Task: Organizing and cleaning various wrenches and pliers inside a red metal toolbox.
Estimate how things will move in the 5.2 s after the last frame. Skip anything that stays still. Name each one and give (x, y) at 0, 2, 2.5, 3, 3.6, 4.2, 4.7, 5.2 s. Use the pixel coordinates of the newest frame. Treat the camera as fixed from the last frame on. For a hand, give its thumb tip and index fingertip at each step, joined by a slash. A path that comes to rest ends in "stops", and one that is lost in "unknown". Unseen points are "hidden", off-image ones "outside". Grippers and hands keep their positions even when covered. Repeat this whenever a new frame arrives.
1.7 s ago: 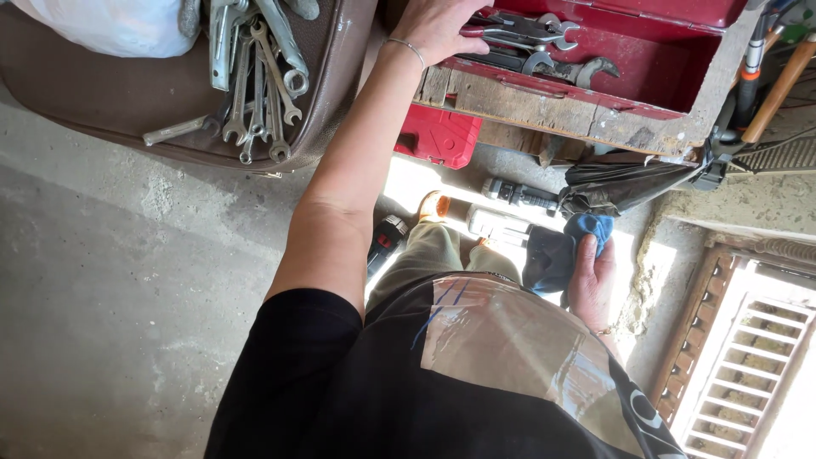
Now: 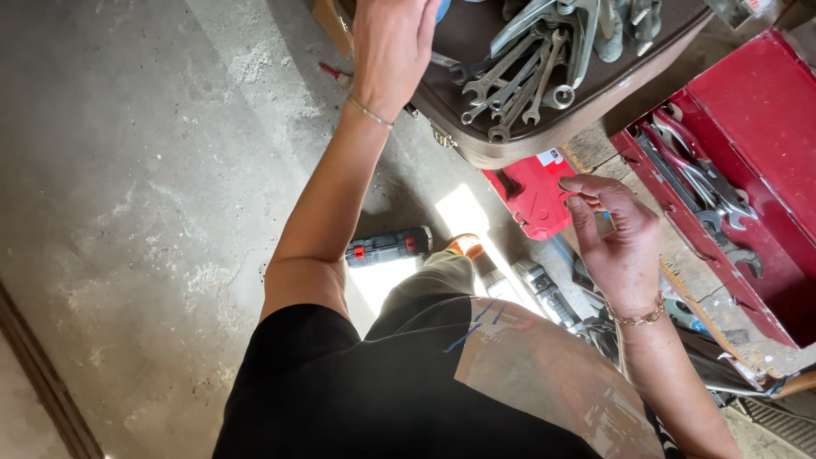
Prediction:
long offset ring wrench: (580, 51) (580, 51) (580, 51) (499, 60) (631, 115) outside outside outside
bunch of small wrenches: (516, 79) hidden (484, 93) (417, 112) (467, 129) (613, 179) (610, 172) (620, 181)
right hand: (569, 200)/(571, 185) (569, 181)/(569, 168) (567, 156)/(584, 142) (559, 87)/(597, 72) (707, 145)/(735, 140) outside (753, 292)/(752, 299) (777, 289)/(774, 296)

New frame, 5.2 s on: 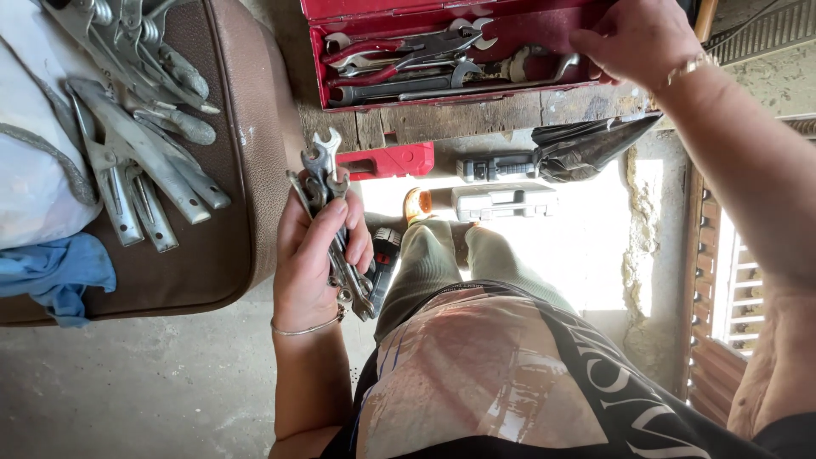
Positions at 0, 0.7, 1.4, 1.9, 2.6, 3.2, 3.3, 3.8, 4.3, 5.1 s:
bunch of small wrenches: (333, 227) (486, 119) (424, 112) (423, 159) (461, 133) (464, 134) (453, 121) (447, 128) (435, 142) (435, 126)
slim silver combination wrench: hidden hidden (564, 26) (544, 22) (532, 31) stops
gray open-end wrench: hidden hidden hidden hidden hidden hidden hidden (492, 78) (534, 29) (520, 33)
left hand: (341, 200)/(345, 173) (515, 103)/(516, 88) (437, 82)/(446, 84) (435, 129)/(444, 128) (477, 103)/(496, 107) (472, 99)/(490, 91) (459, 88)/(473, 75) (448, 92)/(463, 88) (437, 115)/(452, 107) (432, 102)/(450, 94)
right hand: (574, 45)/(582, 46) (528, 72)/(530, 86) (634, 8)/(632, 14) (591, 19)/(598, 2) (516, 70)/(513, 71) (507, 89)/(524, 80) (492, 126)/(514, 113) (528, 95)/(530, 101) (581, 21)/(576, 28) (534, 77)/(535, 63)

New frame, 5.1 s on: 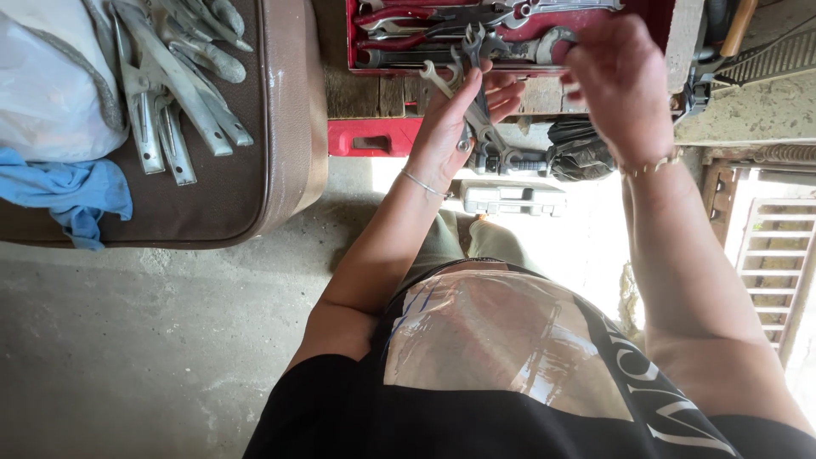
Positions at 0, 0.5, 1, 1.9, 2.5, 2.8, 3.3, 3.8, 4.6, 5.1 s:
bunch of small wrenches: (473, 97) (482, 86) (469, 101) (463, 119) (481, 94) (479, 91) (462, 132) (458, 133) (468, 131) (488, 134)
steel open-end wrench: hidden (511, 86) (601, 21) (573, 16) (556, 26) stops
dark open-end wrench: hidden hidden (475, 95) (470, 112) (497, 88) (521, 74) (574, 10) (563, 1) (551, 12) (551, 12)
shiny open-end wrench: hidden hidden hidden hidden hidden hidden (465, 111) (460, 113) (469, 106) (506, 106)
left hand: (473, 71)/(492, 66) (492, 61)/(504, 49) (478, 89)/(490, 73) (470, 108)/(485, 96) (492, 85)/(505, 63) (490, 82)/(501, 62) (474, 125)/(482, 113) (468, 127)/(478, 115) (473, 118)/(487, 106) (499, 119)/(518, 100)
right hand: (579, 55)/(581, 41) (537, 112)/(540, 110) (648, 31)/(641, 33) (635, 1)/(633, 12) (514, 140)/(512, 136) (565, 106)/(558, 115) outside/(620, 4) outside (545, 86)/(553, 77) (505, 155)/(499, 157)

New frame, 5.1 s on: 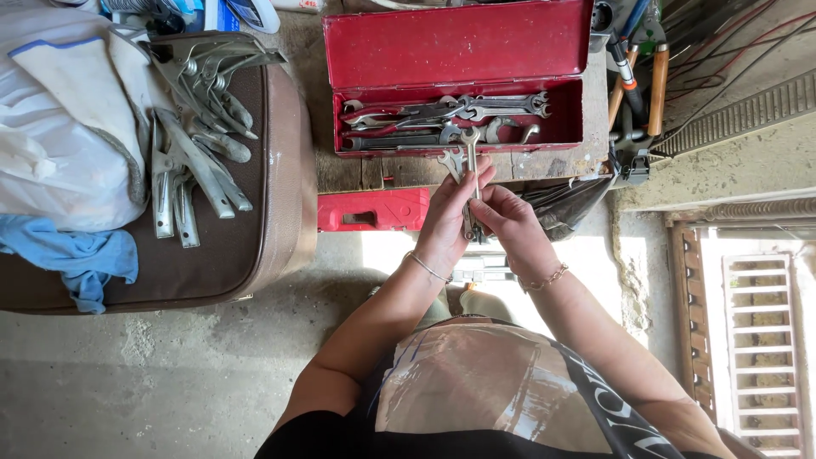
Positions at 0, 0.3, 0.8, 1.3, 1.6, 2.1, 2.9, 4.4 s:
bunch of small wrenches: (462, 189) (459, 196) (431, 196) (418, 218) (419, 221) (411, 232) (426, 224) (441, 215)
shiny open-end wrench: (473, 166) (476, 171) (473, 187) (475, 204) (511, 148) (499, 111) (487, 116) (488, 114)
small silver wrench: hidden hidden hidden hidden hidden (415, 227) (428, 219) (467, 211)
left hand: (469, 176)/(483, 163) (465, 180)/(482, 168) (439, 186)/(450, 183) (433, 201)/(436, 206) (435, 203)/(443, 199) (430, 222)/(438, 217) (428, 211)/(446, 204) (442, 202)/(461, 193)
right hand: (477, 203)/(472, 205) (483, 206)/(479, 209) (501, 208)/(496, 209) (522, 217)/(520, 211) (564, 162)/(564, 166) (539, 107)/(542, 103) (525, 118)/(531, 113) (492, 227)/(491, 221)

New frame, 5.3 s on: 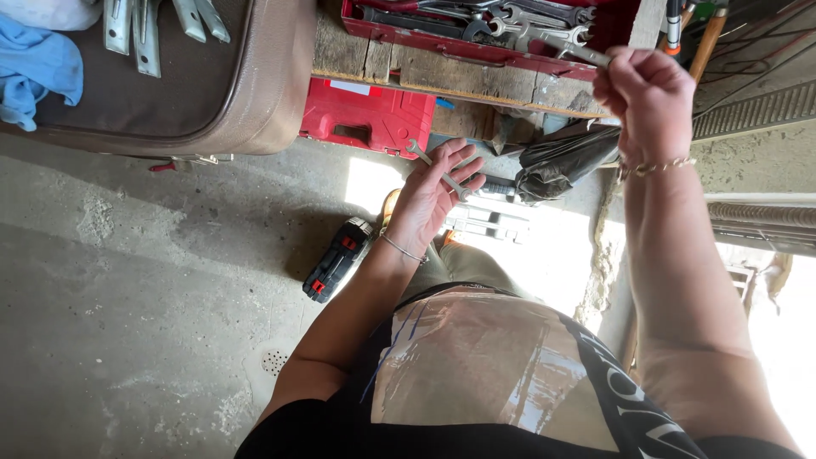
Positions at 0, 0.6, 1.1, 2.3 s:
bunch of small wrenches: (437, 170) (431, 175) (439, 175) (495, 116)
small silver wrench: (576, 51) (560, 26) (550, 27) hidden
left hand: (438, 149)/(462, 142) (432, 156)/(454, 151) (439, 156)/(462, 154) (451, 132)/(463, 116)
right hand: (615, 56)/(611, 63) (596, 25)/(597, 21) (586, 31)/(584, 22) (525, 121)/(522, 127)

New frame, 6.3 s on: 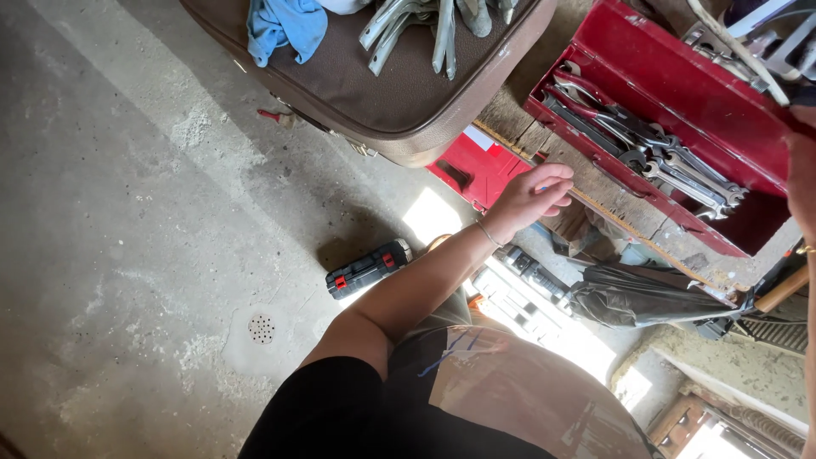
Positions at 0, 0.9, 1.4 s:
left hand: (565, 186)/(572, 175) (762, 430)/(769, 412) (716, 408)/(715, 395)

